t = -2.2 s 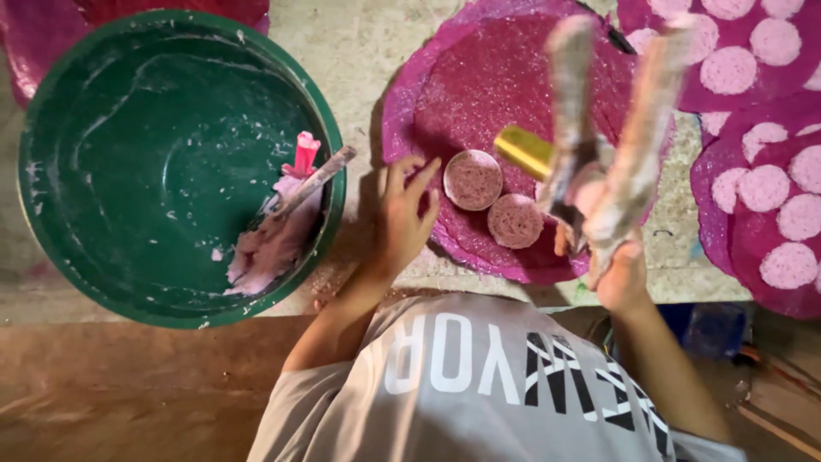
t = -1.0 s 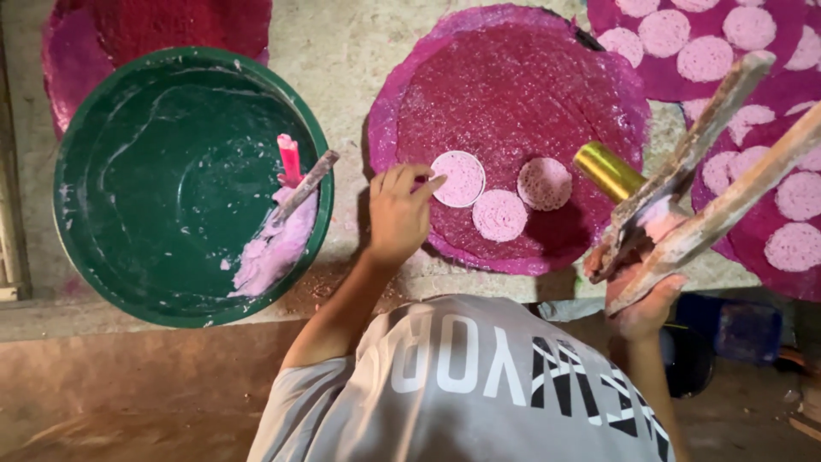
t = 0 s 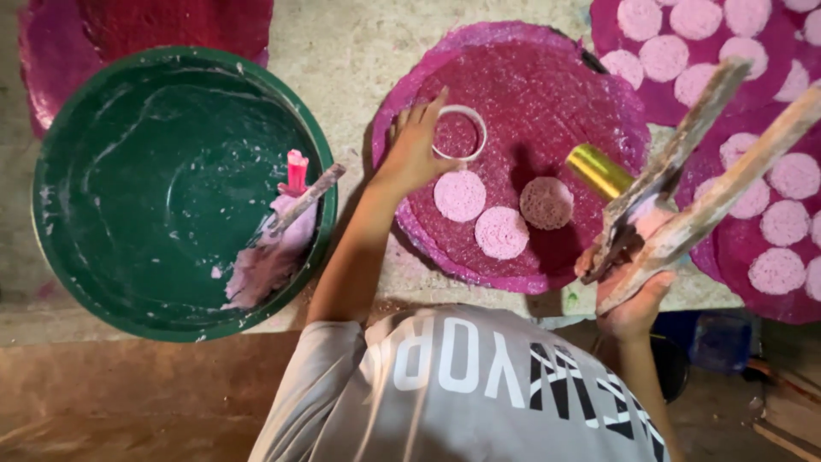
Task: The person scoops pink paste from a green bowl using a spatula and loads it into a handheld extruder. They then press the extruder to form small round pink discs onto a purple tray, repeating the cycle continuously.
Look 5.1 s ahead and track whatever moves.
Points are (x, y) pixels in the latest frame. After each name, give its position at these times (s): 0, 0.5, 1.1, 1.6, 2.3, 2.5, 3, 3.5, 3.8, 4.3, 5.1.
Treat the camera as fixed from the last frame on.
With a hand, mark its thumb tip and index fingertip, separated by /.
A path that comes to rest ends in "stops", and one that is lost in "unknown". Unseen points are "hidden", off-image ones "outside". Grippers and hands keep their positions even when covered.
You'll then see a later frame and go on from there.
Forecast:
wooden hand extruder with brass nozzle: (652, 218) (506, 167) (451, 121) (451, 100) (449, 99) (455, 92) (557, 107) (763, 241) (788, 253) (494, 332) outside
white ring mold: (458, 133) (435, 145) (435, 145) (435, 145) (435, 145) (435, 145) (438, 145) (507, 127) (526, 139) (475, 164) (475, 164)
left hand: (460, 170)/(442, 93) (395, 79)/(453, 57) (328, 58)/(352, 69) (330, 25)/(354, 47) (333, 32)/(356, 46) (333, 32)/(357, 46) (451, 162)/(415, 104) (514, 156)/(482, 86) (515, 173)/(508, 155) (491, 350)/(511, 301) (114, 447)/(121, 411)
right hand: (678, 285)/(613, 229) (576, 187)/(533, 215) (486, 118)/(514, 171) (485, 102)/(501, 133) (490, 97)/(511, 137) (487, 98)/(510, 137) (600, 166)/(548, 171) (775, 296)/(699, 271) (784, 313)/(710, 282) (559, 378)/(570, 325) outside

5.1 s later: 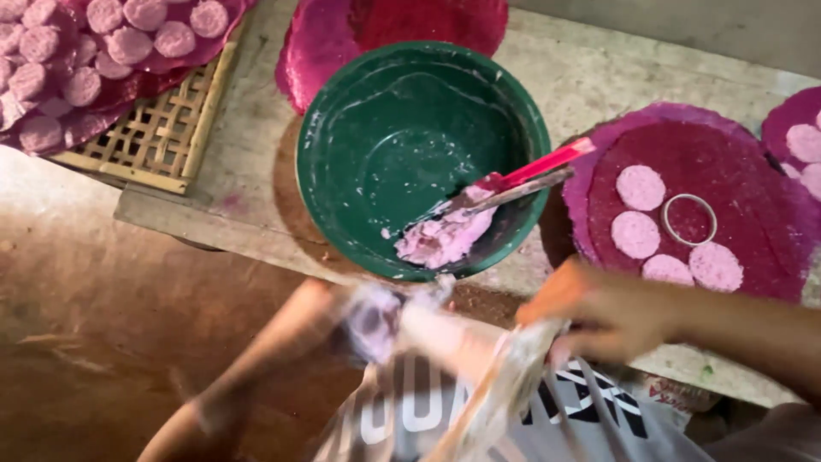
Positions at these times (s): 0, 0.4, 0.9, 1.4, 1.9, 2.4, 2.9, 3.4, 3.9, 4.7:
wooden hand extruder with brass nozzle: (443, 336) (395, 201) (367, 214) (386, 223) (386, 224) (383, 215) (338, 151) (401, 196) (393, 170) (360, 170)
wooden spatula: (507, 195) (507, 195) (505, 203) (556, 178) (527, 199) (498, 235) (528, 210) (500, 211) (497, 198) (499, 177)
left hand: (363, 321)/(378, 292) (375, 260)/(391, 234) (375, 199)/(372, 183) (377, 207)/(376, 185) (372, 204)/(379, 185) (378, 201)/(374, 175) (345, 156)/(317, 113) (405, 195)/(395, 158) (403, 194)/(387, 142) (371, 187)/(359, 132)
right hand: (551, 361)/(537, 334) (504, 131)/(483, 117) (523, 200)/(523, 193) (549, 174)/(554, 174) (525, 203)/(526, 196) (489, 240)/(486, 237) (534, 221)/(527, 206) (456, 216)/(439, 199) (440, 203)/(436, 193) (511, 199)/(488, 173)

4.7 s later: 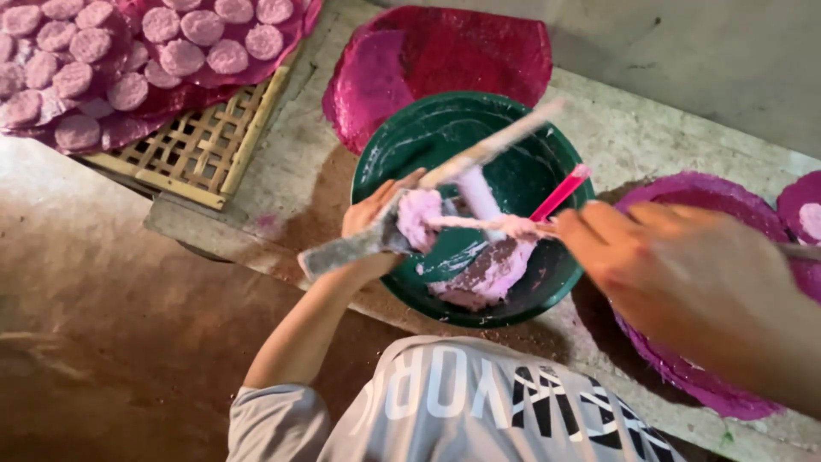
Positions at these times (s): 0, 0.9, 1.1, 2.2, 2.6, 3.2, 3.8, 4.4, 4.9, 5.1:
wooden hand extruder with brass nozzle: (421, 208) (436, 203) (397, 183) (386, 136) (351, 129) (692, 335) (805, 339) outside outside outside
white ring mold: (722, 274) (722, 274) (722, 274) (722, 274) (722, 274) (722, 274) (722, 274) (743, 272) (789, 267) (789, 267)
wooden spatula: (558, 230) (548, 227) (556, 222) (480, 232) (525, 236) (570, 265) stops
left hand: (430, 225)/(424, 172) (454, 220)/(440, 171) (417, 191)/(394, 150) (406, 168)/(396, 146) (382, 168)/(378, 146) (615, 349)/(631, 315) (784, 363)/(793, 332) (717, 296)/(726, 277) (783, 199)/outside (759, 197)/(779, 186)
right hand: (589, 258)/(566, 229) (488, 232)/(491, 223) (532, 243)/(534, 222) (495, 246)/(483, 214) (539, 253)/(525, 232) (773, 371)/(753, 316) outside outside outside outside

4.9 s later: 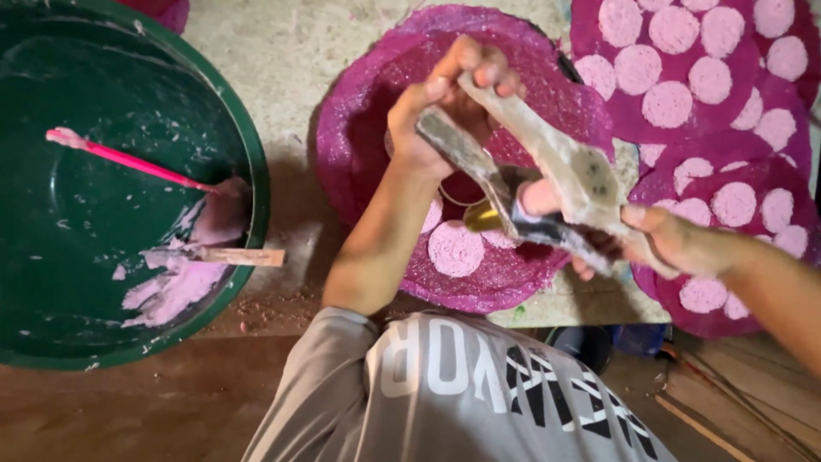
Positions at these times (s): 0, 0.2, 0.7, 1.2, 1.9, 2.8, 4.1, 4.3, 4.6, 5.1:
wooden hand extruder with brass nozzle: (554, 186) (552, 168) (505, 153) (516, 138) (505, 138) (644, 201) (602, 210) (588, 167) (560, 169) (567, 149)
white ring mold: (462, 184) (462, 184) (462, 184) (462, 184) (462, 184) (477, 188) (545, 197) stops
left hand: (432, 92)/(474, 73) (427, 86)/(447, 61) (374, 60)/(394, 63) (400, 29)/(421, 41) (392, 35)/(416, 42) (463, 220)/(468, 131) (519, 57)/(581, 89) (470, 46)/(505, 79) (448, 62)/(477, 93) (467, 36)/(493, 69)
right hand: (618, 208)/(569, 243) (613, 174)/(580, 217) (556, 170)/(535, 215) (560, 162)/(565, 210) (555, 155)/(550, 209) (681, 275)/(626, 198) (647, 224)/(607, 262) (638, 184)/(622, 239) (611, 187)/(605, 238) (616, 173)/(609, 208)

